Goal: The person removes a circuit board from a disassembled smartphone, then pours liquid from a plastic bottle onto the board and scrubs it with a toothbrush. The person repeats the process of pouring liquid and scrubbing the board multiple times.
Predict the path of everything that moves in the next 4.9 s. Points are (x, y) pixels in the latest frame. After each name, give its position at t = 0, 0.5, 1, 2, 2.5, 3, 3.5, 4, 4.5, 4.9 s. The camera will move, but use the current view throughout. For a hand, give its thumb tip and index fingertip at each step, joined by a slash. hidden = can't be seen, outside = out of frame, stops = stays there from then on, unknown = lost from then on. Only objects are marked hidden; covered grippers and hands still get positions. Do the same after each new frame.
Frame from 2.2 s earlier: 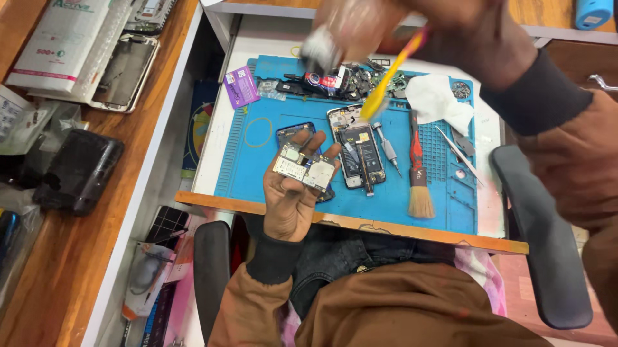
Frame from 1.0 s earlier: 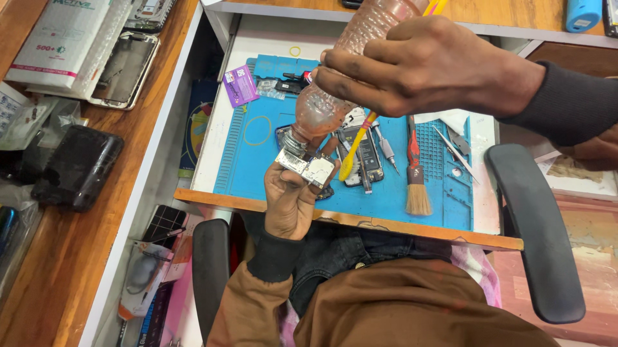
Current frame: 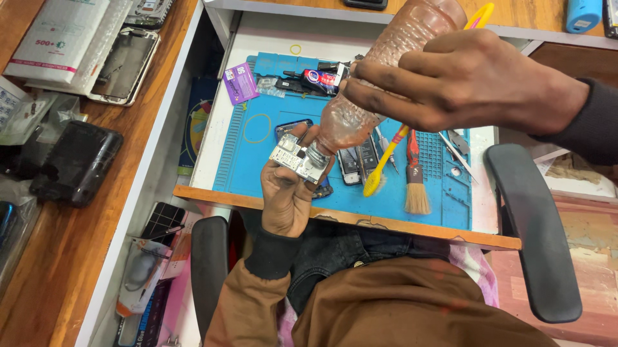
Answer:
phone circuit board: (299, 159) (298, 157) (299, 157) (304, 158) (303, 157) (302, 158) (304, 157) (316, 164) (325, 164) (325, 164)
clear plastic bottle: (384, 69) (384, 68) (387, 68) (373, 110) (422, 48) (459, 1) stops
yellow and pink toothbrush: (415, 112) (420, 113) (421, 110) (401, 134) (452, 54) outside (362, 169) (357, 159) (356, 153) (357, 173)
left hand: (296, 172)/(302, 129) (294, 170)/(301, 129) (299, 172)/(301, 129) (311, 172)/(305, 129) (299, 171)/(304, 131) (296, 171)/(300, 127) (298, 169)/(300, 131) (310, 175)/(316, 139) (325, 170)/(323, 140) (324, 171)/(321, 138)
right hand: (398, 78)/(350, 77) (397, 73)/(349, 75) (398, 63)/(354, 63) (389, 129)/(367, 81) unknown

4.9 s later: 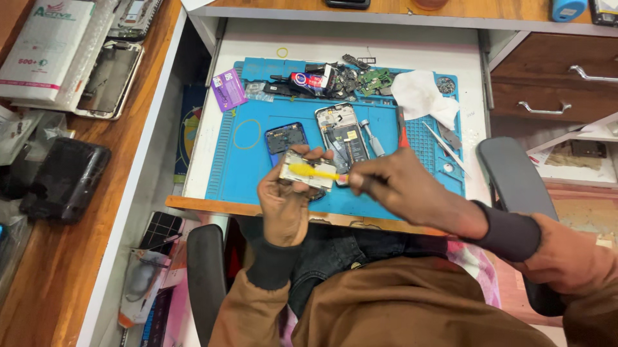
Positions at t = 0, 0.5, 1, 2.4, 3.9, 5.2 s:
phone circuit board: (308, 172) (325, 175) (316, 170) (327, 173) (289, 178) (284, 189)
yellow and pink toothbrush: (341, 178) (348, 167) (356, 162) (356, 166) (324, 192) (324, 214)
left hand: (307, 178)/(304, 146) (319, 184)/(324, 153) (319, 177)/(317, 151) (322, 181)/(323, 151) (274, 165)/(294, 157) (262, 169)/(281, 172)
right hand: (352, 174)/(357, 185) (365, 166)/(361, 171) (369, 166)/(373, 176) (372, 167)/(370, 173) (345, 211)/(308, 189) (341, 223)/(312, 211)

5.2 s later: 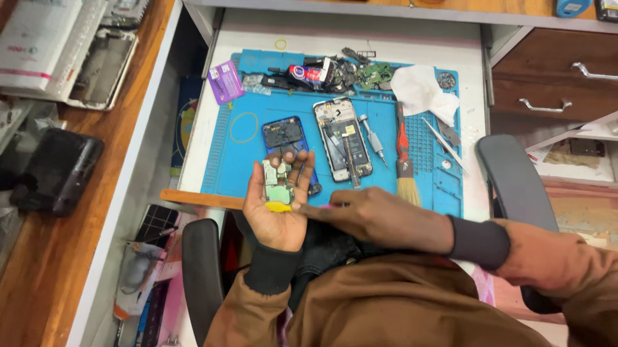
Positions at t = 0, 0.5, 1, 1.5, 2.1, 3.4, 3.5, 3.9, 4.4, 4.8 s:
phone circuit board: (278, 181) (265, 181) (280, 181) (283, 190) (286, 184) (274, 189) (282, 194) (268, 192) (283, 195) (263, 192)
yellow and pink toothbrush: (319, 207) (314, 208) (316, 182) (317, 187) (321, 168) (312, 203) (307, 216) (316, 206) (311, 213) (321, 207)
left hand: (255, 161)/(274, 165) (240, 159)/(256, 170) (251, 164)/(276, 161) (255, 168)/(290, 171) (259, 167)/(295, 156) (242, 167)/(268, 178) (237, 171)/(270, 180) (234, 172)/(266, 173) (246, 169)/(271, 184) (227, 165)/(256, 177)
right hand: (335, 216)/(306, 204) (335, 220)/(303, 206) (334, 211)/(304, 191) (337, 211)/(299, 187) (341, 198)/(313, 179) (334, 227)/(298, 206) (333, 228)/(297, 211) (336, 224)/(301, 205) (343, 224)/(304, 208) (338, 222)/(303, 209)

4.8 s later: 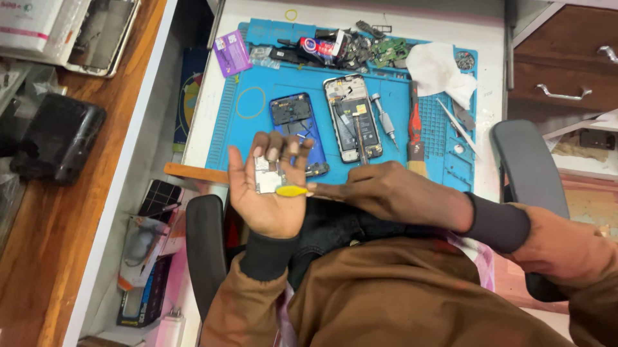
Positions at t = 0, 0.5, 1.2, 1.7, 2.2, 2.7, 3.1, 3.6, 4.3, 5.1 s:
phone circuit board: (269, 173) (292, 182) (317, 151) (315, 153) (314, 161) (314, 161) (315, 170) (311, 169) (305, 164) (311, 169)
yellow and pink toothbrush: (328, 192) (321, 188) (347, 134) (349, 160) (351, 167) (360, 147) (354, 158) (353, 159) (353, 155) (336, 171)
left hand: (233, 144)/(263, 158) (250, 153)/(294, 161) (282, 124)/(328, 128) (280, 122)/(327, 124) (283, 129)/(335, 128) (281, 134)/(334, 130) (283, 138)/(330, 136) (278, 140)/(321, 136) (270, 141)/(315, 139) (268, 142)/(320, 145)
right hand: (345, 208)/(310, 193) (346, 203)/(313, 184) (363, 167)/(336, 138) (366, 178)/(342, 150) (366, 183)/(335, 158) (372, 176)/(349, 148) (368, 179)/(340, 149) (368, 180)/(343, 151) (366, 180)/(337, 151) (354, 189)/(326, 163)

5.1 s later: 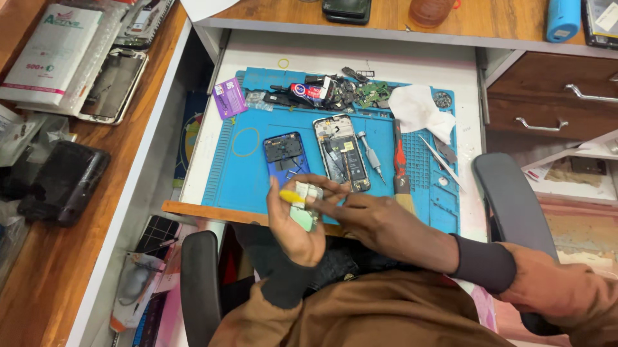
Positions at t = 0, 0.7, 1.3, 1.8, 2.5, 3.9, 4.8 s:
phone circuit board: (305, 205) (288, 199) (288, 202) (283, 197) (294, 200) (286, 203) (303, 211)
yellow and pink toothbrush: (328, 207) (333, 204) (335, 208) (335, 202) (332, 209) (334, 223) (334, 200)
left hand: (266, 181)/(313, 182) (256, 179)/(299, 174) (255, 179)/(296, 175) (253, 174)/(274, 185) (258, 180)/(301, 176) (257, 180)/(293, 181) (269, 178)/(304, 186)
right hand: (346, 224)/(318, 201) (349, 227)/(321, 201) (350, 224)/(323, 201) (350, 228)/(321, 206) (349, 236)/(319, 217) (346, 239)/(317, 216) (352, 225)/(326, 197)

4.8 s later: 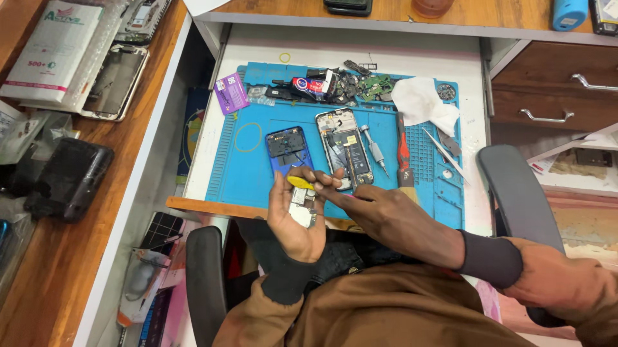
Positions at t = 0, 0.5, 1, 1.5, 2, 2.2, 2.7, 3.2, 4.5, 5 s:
phone circuit board: (303, 204) (299, 206) (292, 199) (296, 197) (294, 196) (293, 195) (289, 197) (287, 196) (290, 195) (294, 194)
yellow and pink toothbrush: (334, 194) (334, 192) (340, 189) (346, 182) (350, 177) (348, 177) (344, 194) (340, 208) (336, 219) (337, 221)
left hand: (269, 172)/(303, 180) (264, 181)/(305, 187) (259, 178)/(302, 177) (252, 173)/(301, 153) (251, 174)/(300, 154) (253, 173)/(299, 154) (255, 176)/(283, 184) (253, 177)/(277, 189) (257, 176)/(280, 186) (255, 175)/(289, 166)
right hand: (352, 219)/(326, 191) (351, 220)/(322, 191) (354, 218)/(326, 191) (356, 194)/(336, 169) (361, 194)/(336, 163) (361, 197)/(333, 167) (360, 217)/(322, 193) (354, 224)/(318, 209) (353, 229)/(315, 218) (348, 229)/(319, 210)

